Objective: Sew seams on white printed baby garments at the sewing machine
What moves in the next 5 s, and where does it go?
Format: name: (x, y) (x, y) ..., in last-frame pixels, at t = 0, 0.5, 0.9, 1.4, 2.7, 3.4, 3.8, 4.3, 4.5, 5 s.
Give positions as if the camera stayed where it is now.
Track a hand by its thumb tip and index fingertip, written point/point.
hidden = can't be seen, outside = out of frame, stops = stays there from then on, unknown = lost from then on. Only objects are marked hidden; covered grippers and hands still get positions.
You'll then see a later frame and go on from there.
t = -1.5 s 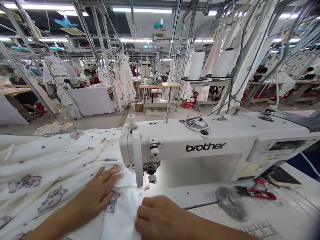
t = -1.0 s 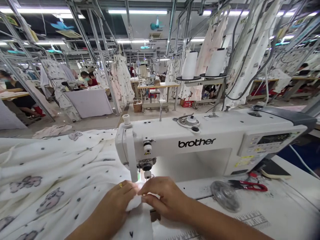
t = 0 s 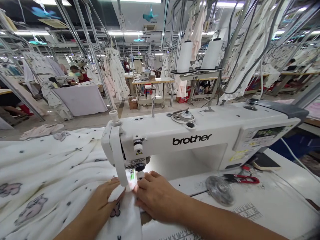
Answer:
white printed baby garment: (65, 181) (53, 186) (65, 180) (59, 181) (55, 183) (54, 185) (55, 185) (51, 185) stops
left hand: (125, 190)/(127, 199) (122, 203)/(137, 195) (120, 206)/(135, 198) (115, 199)/(135, 188) (119, 196)/(138, 188) (126, 204)/(134, 199) (121, 201)/(136, 200) (119, 193)/(133, 186) stops
right hand: (134, 205)/(138, 193) (138, 197)/(138, 192) (139, 199)/(137, 190) (137, 207)/(139, 197) (135, 213)/(141, 203) (137, 216)/(142, 210) (136, 207)/(138, 201) (136, 200)/(132, 192) (137, 193)/(136, 190) (137, 195)/(131, 189)

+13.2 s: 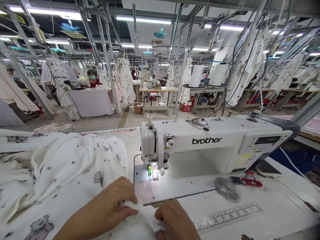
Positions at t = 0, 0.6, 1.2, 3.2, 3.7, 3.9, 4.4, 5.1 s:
white printed baby garment: (70, 185) (69, 187) (71, 186) (91, 169) (96, 167) (97, 167) (88, 174) (96, 172)
left hand: (134, 210)/(134, 210) (135, 210)/(136, 214) (135, 219)/(141, 211) unknown

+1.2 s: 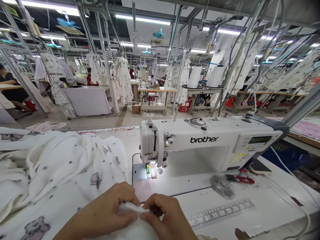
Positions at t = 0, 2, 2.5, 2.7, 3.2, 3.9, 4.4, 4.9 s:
white printed baby garment: (70, 184) (91, 167) (95, 165) (96, 165) (87, 172) (96, 169) (96, 169) (102, 168)
right hand: (145, 216)/(143, 213) (152, 187)/(151, 189) (151, 186)/(150, 186) (153, 186)/(150, 186) (153, 202)/(158, 203) (157, 201)/(162, 198) (157, 185)/(152, 181) (157, 187)/(158, 187)

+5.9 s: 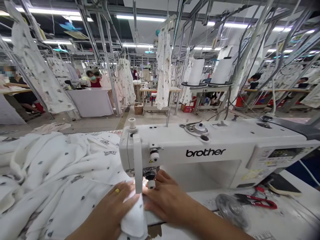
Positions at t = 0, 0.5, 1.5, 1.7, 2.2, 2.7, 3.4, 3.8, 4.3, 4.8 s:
white printed baby garment: (67, 183) (65, 185) (63, 186) (64, 187) (65, 187) (62, 187) (60, 185) (60, 184) (58, 185) (56, 185)
left hand: (122, 207)/(142, 196) (127, 204)/(142, 203) (133, 206)/(140, 205) (135, 208)/(142, 210) (135, 210)/(141, 208) (132, 210)/(142, 208) (132, 193)/(141, 194) (134, 195)/(139, 192) (130, 189)/(138, 187) (131, 190)/(138, 188)
right hand: (144, 209)/(145, 199) (146, 224)/(147, 217) (143, 222)/(146, 213) (144, 224)/(146, 216) (145, 222)/(145, 214) (143, 217)/(142, 215) (143, 210)/(138, 201) (143, 206)/(142, 203) (142, 207)/(145, 198) (140, 207)/(145, 198)

